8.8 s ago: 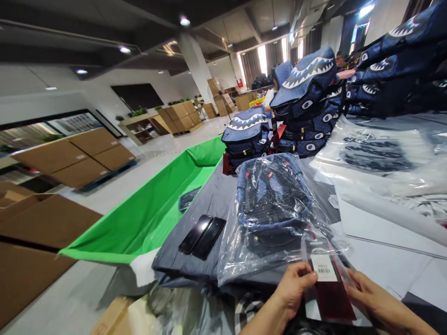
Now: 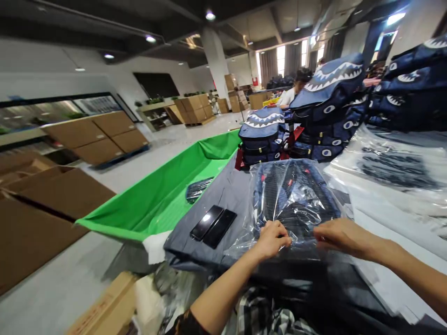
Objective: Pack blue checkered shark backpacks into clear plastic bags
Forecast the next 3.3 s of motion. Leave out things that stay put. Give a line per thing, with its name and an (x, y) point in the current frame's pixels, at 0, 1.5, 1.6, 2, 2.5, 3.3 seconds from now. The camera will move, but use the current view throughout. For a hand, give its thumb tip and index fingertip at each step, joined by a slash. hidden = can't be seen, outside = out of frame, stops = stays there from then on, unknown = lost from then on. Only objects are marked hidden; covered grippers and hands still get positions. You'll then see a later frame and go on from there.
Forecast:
left hand: (291, 241)/(288, 247) (271, 239)/(262, 243) (272, 238)/(262, 243) (274, 240)/(262, 245) (273, 240)/(261, 244) (270, 239)/(267, 240)

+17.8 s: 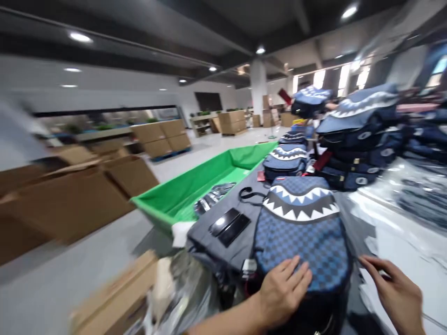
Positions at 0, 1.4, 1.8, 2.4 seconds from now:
blue checkered shark backpack: (302, 233) hidden (315, 224) (303, 231)

